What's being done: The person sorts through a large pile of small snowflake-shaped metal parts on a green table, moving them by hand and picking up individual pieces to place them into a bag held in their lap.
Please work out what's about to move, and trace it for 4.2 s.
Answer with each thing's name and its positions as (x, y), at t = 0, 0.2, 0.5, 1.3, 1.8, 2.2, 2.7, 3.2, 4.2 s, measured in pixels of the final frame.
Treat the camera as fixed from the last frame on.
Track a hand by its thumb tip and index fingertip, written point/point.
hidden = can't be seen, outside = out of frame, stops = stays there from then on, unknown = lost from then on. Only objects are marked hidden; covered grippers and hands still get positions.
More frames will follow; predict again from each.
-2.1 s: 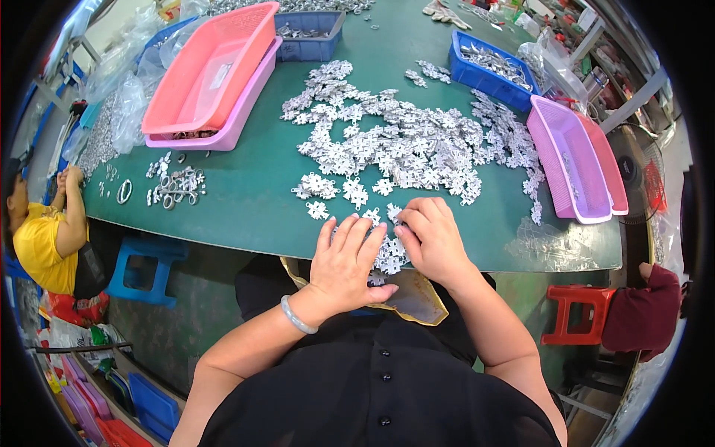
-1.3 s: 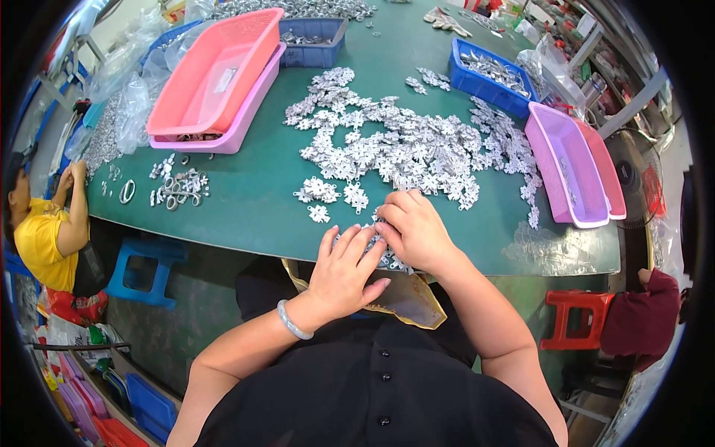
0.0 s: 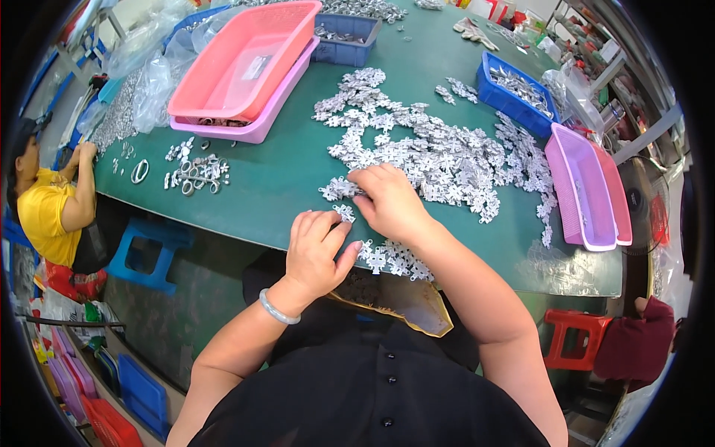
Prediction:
bunch of snowflake-shaped metal parts: (393, 259) (393, 259) (393, 259) (393, 259) (393, 259) (393, 259) (393, 259) (378, 251) (375, 264)
snowflake-shaped metal part: (376, 200) (376, 200) (380, 207) (373, 222) hidden hidden hidden hidden hidden
small cluster of snowflake-shaped metal parts: (338, 189) (335, 189) (335, 189) (335, 189) (336, 189) (339, 188) (345, 202) (342, 219) hidden
left hand: (356, 243)/(348, 224) (354, 244)/(348, 227) (356, 245)/(352, 228) (358, 247)/(363, 225) (353, 245)/(353, 231) (329, 215)/(323, 193) (330, 220)/(328, 215) (319, 229)/(329, 191) (376, 280)/(381, 239)
right hand: (358, 200)/(351, 179) (377, 207)/(369, 190) (388, 215)/(378, 190) (388, 227)/(371, 193) (353, 207)/(354, 188) (364, 193)/(358, 186) (381, 202)/(374, 194) (368, 228)/(353, 208) (384, 262)/(383, 245)

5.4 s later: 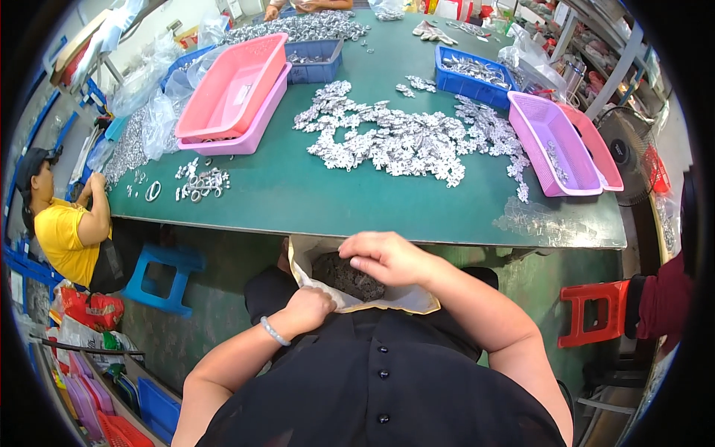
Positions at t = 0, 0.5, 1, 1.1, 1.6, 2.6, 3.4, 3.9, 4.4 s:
yellow-edged woven bag: (363, 284) (364, 275) (375, 271) stops
batch of snowflake-shaped metal parts: (393, 158) (375, 152) (353, 185) (356, 188) (375, 187) (368, 202) (354, 216) (349, 216) (349, 220)
left hand: (325, 313)/(325, 311) (338, 313)/(344, 296) (337, 204)/(330, 176) (342, 213)/(336, 185) (360, 225)/(360, 194) (360, 234)/(357, 195) (358, 235)/(348, 211) (356, 232)/(346, 196) (352, 233)/(353, 193)
right hand: (354, 259)/(343, 250) (351, 165)/(360, 139) (365, 210)/(357, 184) (378, 213)/(368, 189) (407, 219)/(403, 196) (380, 239)/(372, 222) (375, 228)/(378, 211) (365, 219)/(363, 207) (496, 136)/(503, 135)

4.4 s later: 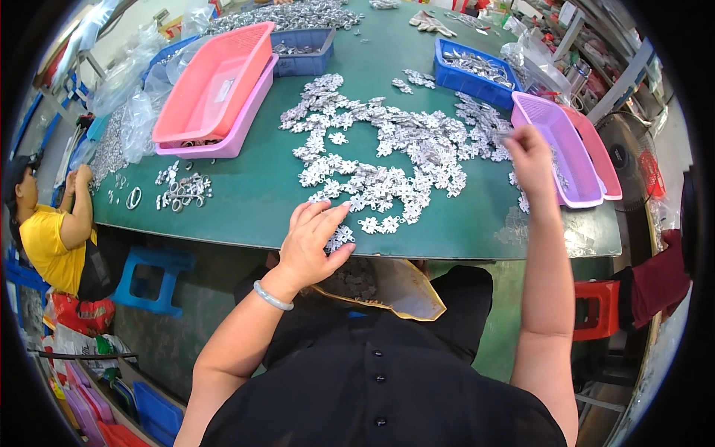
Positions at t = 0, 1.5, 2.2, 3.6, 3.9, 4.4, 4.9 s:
left hand: (345, 244)/(345, 203) (322, 246)/(321, 237) (326, 234)/(318, 210) (326, 220)/(325, 196) (337, 231)/(343, 215) (340, 221)/(343, 205) (331, 221)/(335, 207)
right hand: (501, 141)/(508, 141) (384, 254)/(387, 232) (359, 248)/(364, 213) (347, 209)/(347, 202) (374, 203)/(370, 183) (382, 221)/(375, 201) (390, 232)/(389, 208)

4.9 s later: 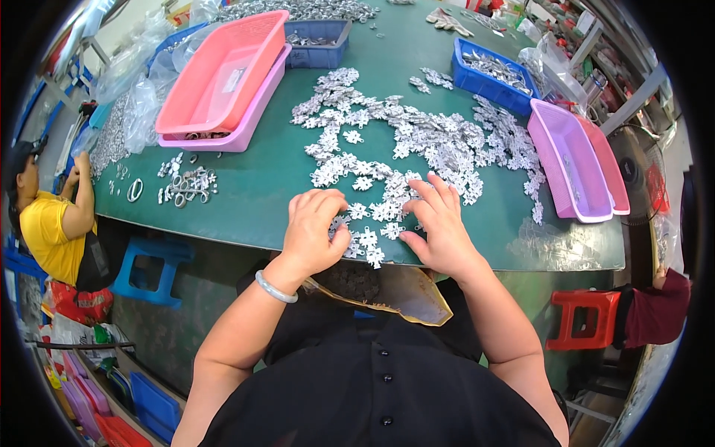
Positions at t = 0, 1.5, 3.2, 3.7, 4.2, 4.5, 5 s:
left hand: (342, 223)/(347, 209) (359, 240)/(373, 226) (359, 239)/(358, 233) (353, 234)/(350, 235) (364, 238)/(375, 218) (369, 241)/(380, 213) (371, 240)/(380, 219)
right hand: (402, 237)/(402, 212) (399, 237)/(395, 215) (392, 224)/(395, 207) (384, 233)/(385, 212) (422, 208)/(414, 191) (411, 229)/(394, 217) (415, 241)/(412, 225)

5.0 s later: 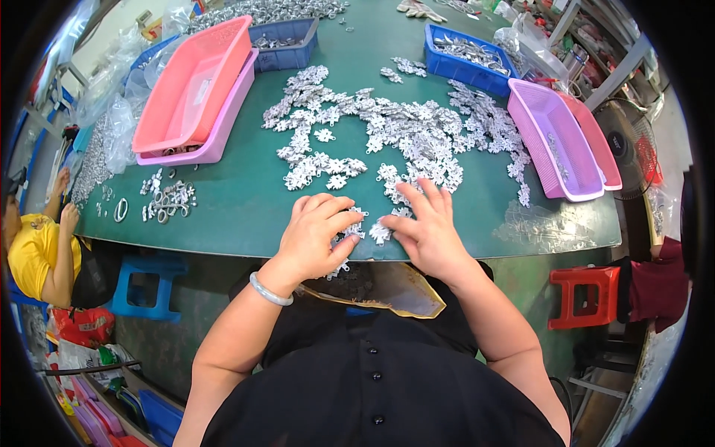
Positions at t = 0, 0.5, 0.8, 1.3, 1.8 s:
right hand: (397, 235)/(392, 219) (381, 263)/(377, 243) (381, 263)/(375, 240) (402, 244)/(396, 223) (388, 220)/(385, 192)

